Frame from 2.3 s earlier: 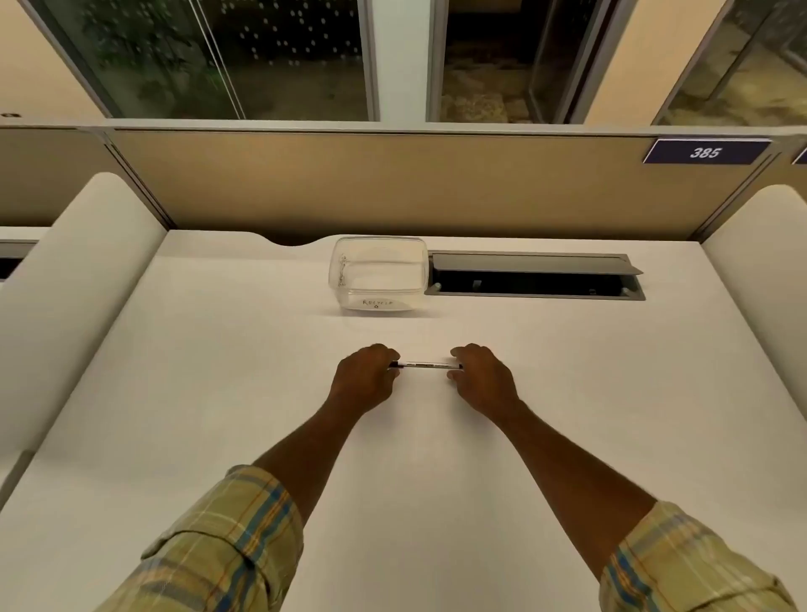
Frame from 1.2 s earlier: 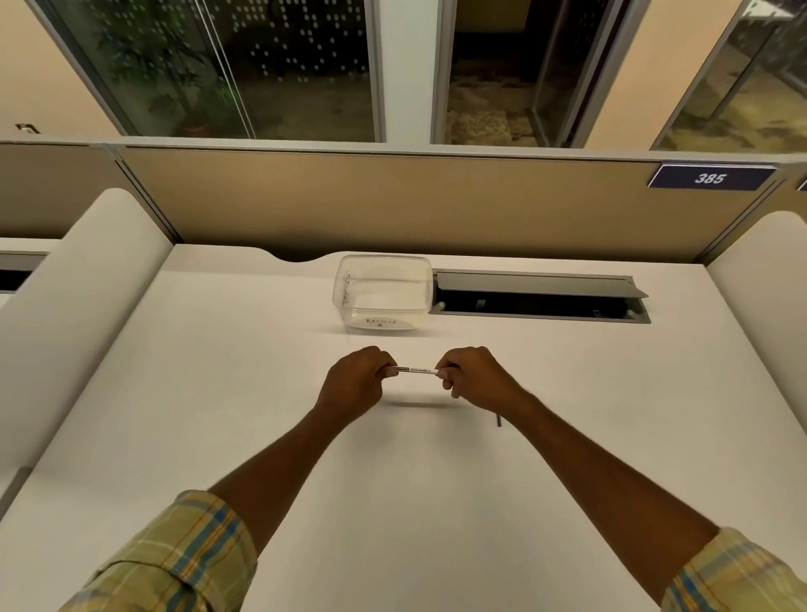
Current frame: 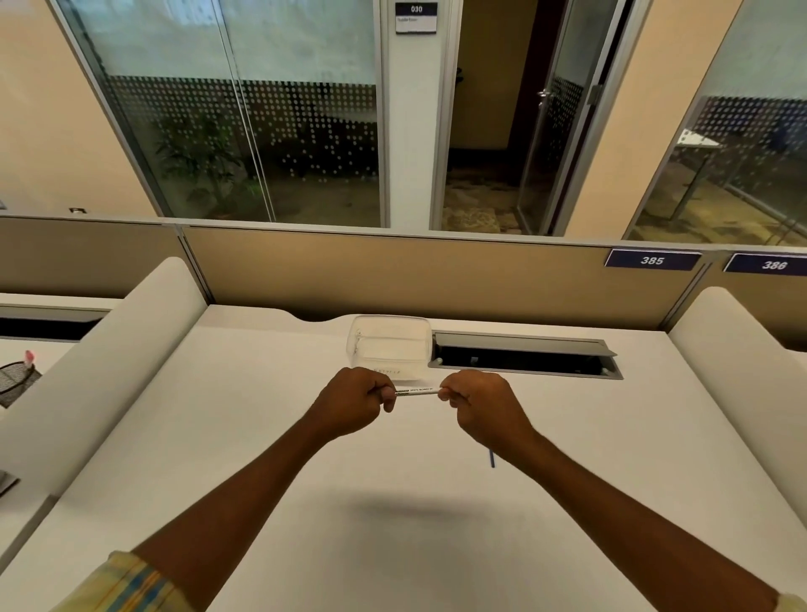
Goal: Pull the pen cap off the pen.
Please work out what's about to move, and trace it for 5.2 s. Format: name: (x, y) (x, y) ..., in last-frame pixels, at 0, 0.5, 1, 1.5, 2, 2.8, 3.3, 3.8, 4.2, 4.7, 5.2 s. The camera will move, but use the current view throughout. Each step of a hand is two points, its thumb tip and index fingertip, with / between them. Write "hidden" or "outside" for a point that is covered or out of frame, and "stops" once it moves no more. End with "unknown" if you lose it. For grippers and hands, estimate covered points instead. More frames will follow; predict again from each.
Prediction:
clear pen barrel: (409, 392) (406, 386) (404, 387) stops
left hand: (381, 391)/(384, 410) (375, 385)/(380, 403) (365, 387)/(377, 396) (365, 379)/(375, 391) (371, 378)/(377, 396) (373, 375)/(378, 391) (370, 378)/(374, 394) (374, 375)/(378, 392) (368, 380)/(374, 393) stops
right hand: (454, 391)/(444, 397) (444, 380)/(440, 404) (440, 375)/(438, 409) (440, 364)/(432, 392) (443, 373)/(441, 386) (440, 361)/(439, 402) (442, 360)/(437, 409) (444, 359)/(441, 403) (436, 380)/(444, 401) (434, 373)/(441, 408) (437, 374)/(440, 402)

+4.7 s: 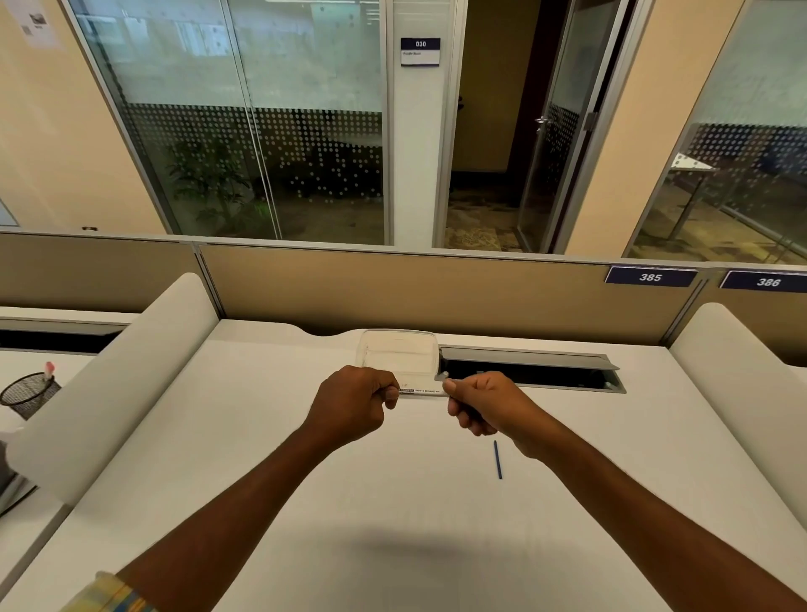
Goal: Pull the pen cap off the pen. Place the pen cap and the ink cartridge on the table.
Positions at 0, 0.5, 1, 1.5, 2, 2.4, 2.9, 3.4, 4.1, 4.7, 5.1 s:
clear pen barrel: (411, 392) (411, 389) (410, 392) (413, 394) (388, 389) (393, 391) (399, 394) (389, 401) (392, 408) (389, 424) (393, 467)
black pen cap: hidden hidden hidden hidden hidden (473, 384) (471, 399) (473, 421) stops
left hand: (380, 388)/(386, 400) (381, 386)/(385, 400) (377, 391)/(385, 403) (378, 394)/(389, 404) (355, 392)/(360, 409) (367, 395)/(372, 413) (376, 400)/(383, 413) (372, 407)/(378, 416) (375, 412)/(381, 414) (385, 426)/(385, 423) (388, 457)/(391, 454)
right hand: (445, 380)/(451, 414) (447, 381)/(450, 408) (445, 388)/(447, 407) (446, 378)/(452, 418) (493, 366)/(494, 395) (480, 391)/(477, 393) (477, 405)/(478, 402) (483, 417)/(480, 417) (480, 419)/(480, 410) (477, 423)/(474, 413) (481, 448)/(478, 436)

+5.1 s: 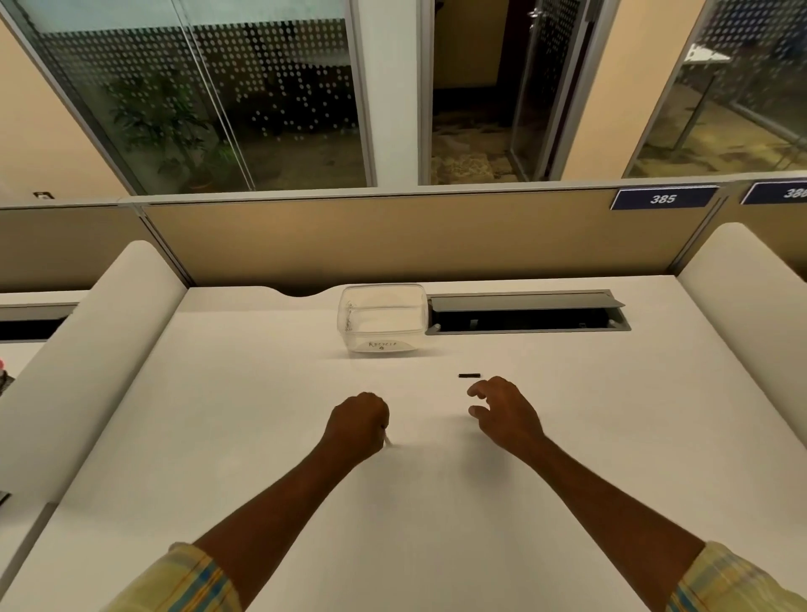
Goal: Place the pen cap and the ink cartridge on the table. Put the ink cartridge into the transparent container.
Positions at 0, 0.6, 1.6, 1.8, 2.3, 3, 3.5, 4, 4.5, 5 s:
clear pen barrel: (385, 437) (394, 434) (346, 415) (337, 412) (314, 413) (325, 407) (327, 395) (331, 374) (335, 376) (337, 379)
blue ink cartridge: hidden hidden (381, 443) (381, 443) (371, 439) (372, 438) (382, 362) (373, 308) (377, 325) (385, 329)
left hand: (378, 427)/(382, 424) (386, 423)/(389, 422) (334, 410)/(330, 420) (321, 414)/(317, 430) (300, 428)/(304, 431) (311, 423)/(317, 424) (313, 412)/(319, 412) (319, 391)/(322, 389) (325, 392)/(328, 389) (326, 396)/(329, 394)
right hand: (477, 409)/(474, 395) (484, 413)/(480, 395) (429, 425)/(430, 414) (409, 433)/(412, 422) (383, 433)/(386, 430) (389, 433)/(391, 434) (396, 367)/(398, 372) (388, 313)/(388, 319) (390, 322)/(388, 327) (390, 312)/(393, 313)

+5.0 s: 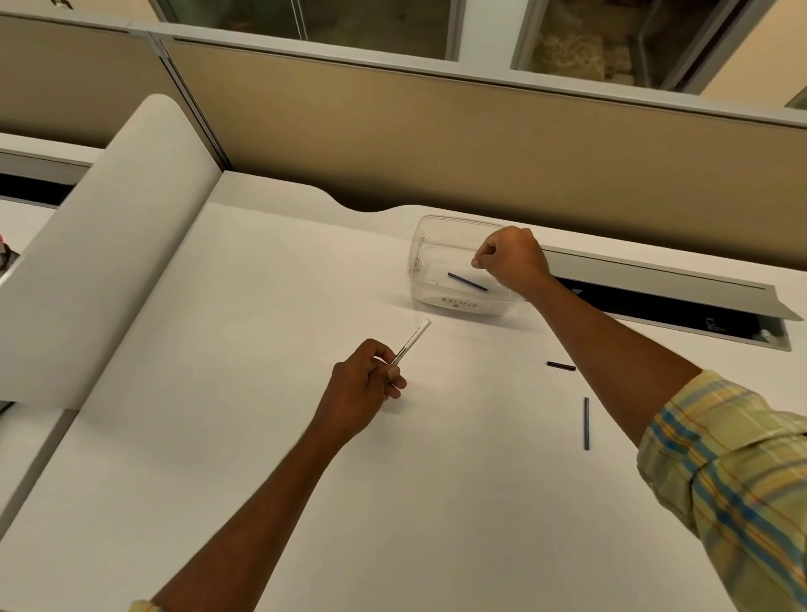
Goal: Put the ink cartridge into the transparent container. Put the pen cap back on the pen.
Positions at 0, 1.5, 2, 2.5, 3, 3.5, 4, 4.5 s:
clear pen barrel: (405, 350) (488, 412) (482, 417) (477, 417) (472, 423) (469, 429) (471, 446) (482, 454)
blue ink cartridge: (586, 423) (590, 417) (586, 419) (562, 406) (543, 397) (535, 403) (538, 420) (541, 424)
left hand: (388, 368)/(393, 368) (462, 428)/(470, 431) (459, 433)/(463, 435) (448, 436)/(456, 438) (442, 442)/(451, 445) (440, 447)/(450, 451) (438, 457)/(451, 465) (446, 464)/(465, 471)
right hand: (480, 264)/(483, 267) (600, 428)/(605, 432) (607, 433)/(605, 433) (574, 427)/(577, 432) (566, 414)/(561, 408) (559, 420)/(553, 414) (559, 430)/(556, 431) (535, 447)/(533, 436)

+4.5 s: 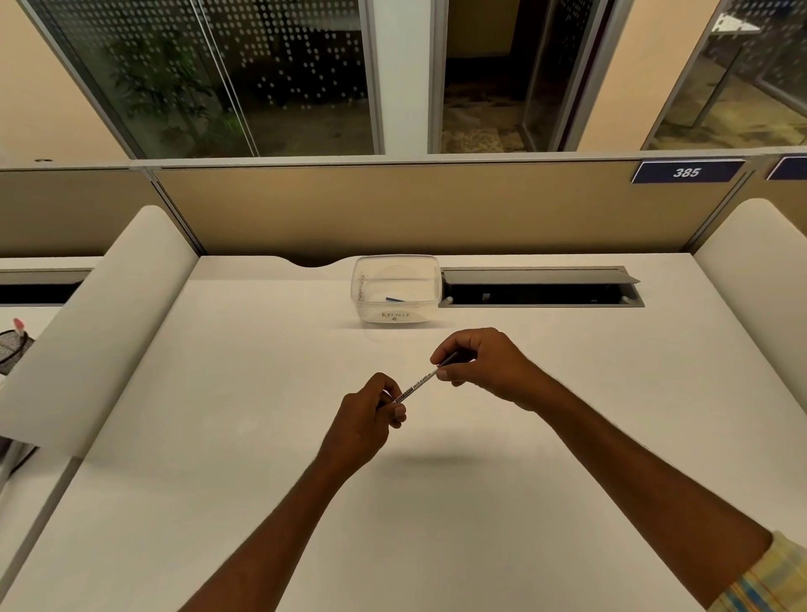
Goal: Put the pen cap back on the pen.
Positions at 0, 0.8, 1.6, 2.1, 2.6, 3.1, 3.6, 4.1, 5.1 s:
clear pen barrel: (409, 391) (412, 377) (407, 375) (405, 374) (402, 379) (400, 389) (399, 401) (401, 406) (411, 393)
black pen cap: (481, 347) (481, 347) (481, 347) (481, 346) (458, 351) (441, 364) (440, 376) (442, 388) (454, 387)
left hand: (386, 407)/(397, 403) (393, 396)/(401, 389) (385, 386)/(398, 384) (383, 387)/(397, 382) (379, 391)/(392, 389) (379, 401)/(389, 402) (378, 411)/(389, 412) (375, 419)/(388, 417) (370, 401)/(388, 405)
right hand: (440, 373)/(435, 363) (451, 367)/(445, 354) (502, 349)/(499, 347) (495, 348)/(491, 345) (471, 355)/(467, 347) (459, 367)/(454, 358) (457, 381)/(453, 371) (457, 390)/(454, 383) (460, 391)/(454, 390)

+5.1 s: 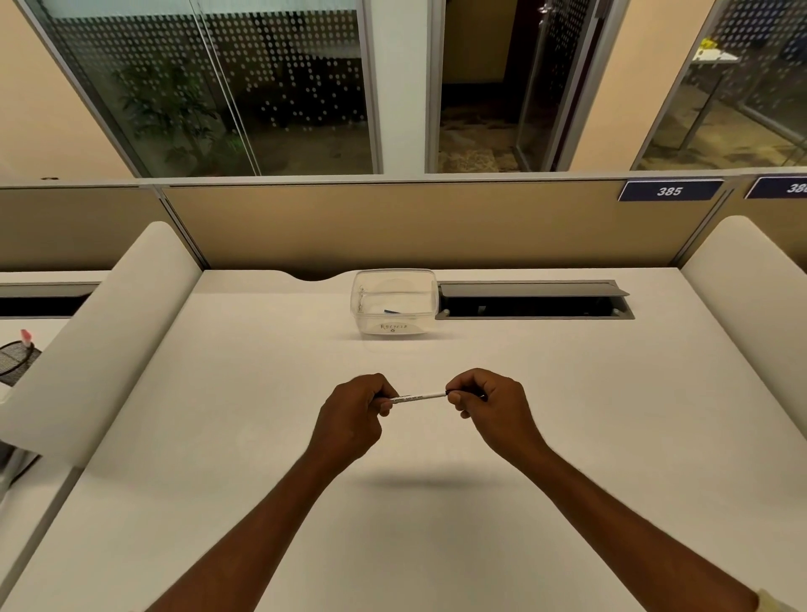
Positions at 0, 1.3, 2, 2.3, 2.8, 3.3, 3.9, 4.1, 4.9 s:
left hand: (369, 407)/(387, 410) (367, 405)/(390, 403) (368, 399)/(393, 398) (366, 398)/(388, 398) (356, 395)/(378, 397) (358, 396)/(383, 397) (357, 394)/(379, 398) (356, 397)/(378, 400) (350, 394)/(370, 396)
right hand: (456, 397)/(450, 395) (458, 374)/(472, 416) (455, 371)/(463, 407) (456, 365)/(455, 404) (449, 376)/(450, 394) (456, 382)/(457, 405) (455, 388)/(452, 390) (458, 385)/(455, 390) (449, 390)/(445, 387)

